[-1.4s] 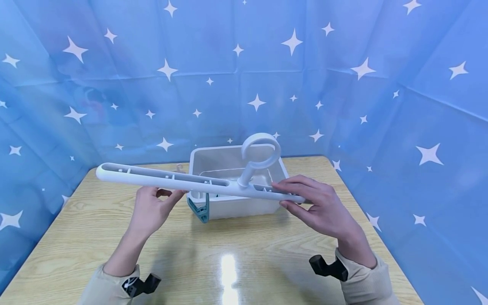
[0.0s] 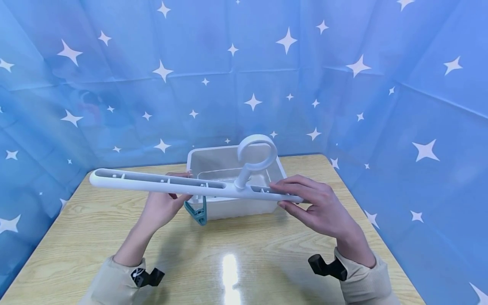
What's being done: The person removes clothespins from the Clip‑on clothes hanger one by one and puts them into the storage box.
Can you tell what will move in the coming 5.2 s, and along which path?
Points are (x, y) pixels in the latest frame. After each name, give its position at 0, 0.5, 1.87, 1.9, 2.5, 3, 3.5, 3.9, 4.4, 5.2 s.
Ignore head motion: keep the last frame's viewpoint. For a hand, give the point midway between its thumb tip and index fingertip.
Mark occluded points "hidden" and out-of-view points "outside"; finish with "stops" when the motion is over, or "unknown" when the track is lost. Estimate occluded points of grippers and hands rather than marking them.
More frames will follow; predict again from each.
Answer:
teal clothespin: (197, 212) (200, 212) (193, 213) (193, 213) (195, 207) (195, 201) (195, 202) (194, 204) (192, 204) (188, 201)
left hand: (199, 184) (202, 184) (195, 188) (195, 188) (196, 192) (195, 192) (199, 196) (196, 195) (199, 196) (193, 199)

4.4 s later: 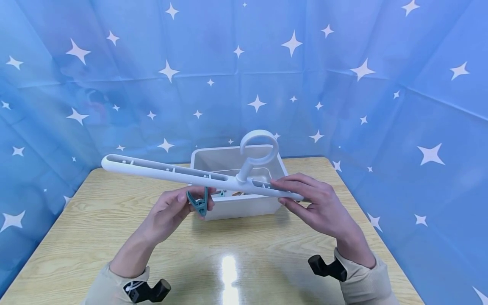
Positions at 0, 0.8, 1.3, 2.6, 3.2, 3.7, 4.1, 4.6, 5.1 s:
white clip-on clothes hanger: (238, 184) (235, 187) (235, 187) (237, 173) (242, 171) stops
teal clothespin: (199, 203) (196, 200) (197, 193) (196, 185) (199, 182) (202, 177) (204, 177) (209, 180) (209, 183)
left hand: (206, 195) (201, 198) (206, 195) (203, 191) (208, 188) (210, 184) (212, 182) (215, 184) (216, 185)

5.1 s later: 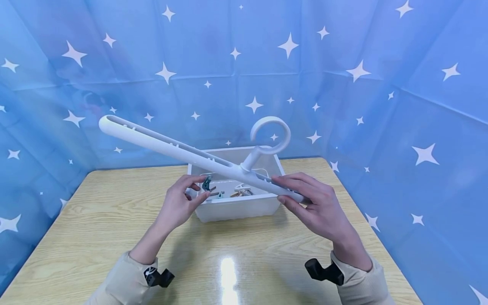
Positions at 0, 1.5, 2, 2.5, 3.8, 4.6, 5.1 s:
white clip-on clothes hanger: (241, 172) (237, 175) (233, 182) (229, 187) (225, 210) (225, 222) (225, 228)
teal clothespin: (207, 184) (215, 194) stops
left hand: (214, 186) (209, 193) (209, 195) (210, 196) (220, 212) (221, 227) (222, 233)
right hand: (282, 191) (278, 192) (276, 196) (273, 198) (258, 214) (255, 224) (254, 230)

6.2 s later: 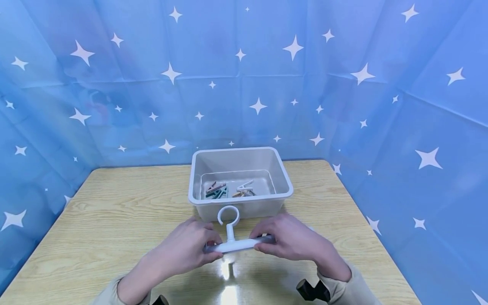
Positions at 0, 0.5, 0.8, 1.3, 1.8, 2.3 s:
white clip-on clothes hanger: (231, 245) (231, 251) (230, 252) (231, 254) (232, 258) (234, 262)
left hand: (227, 254) (225, 259) (225, 260) (225, 263) (227, 267) (229, 271)
right hand: (259, 245) (258, 252) (257, 252) (258, 256) (259, 259) (261, 264)

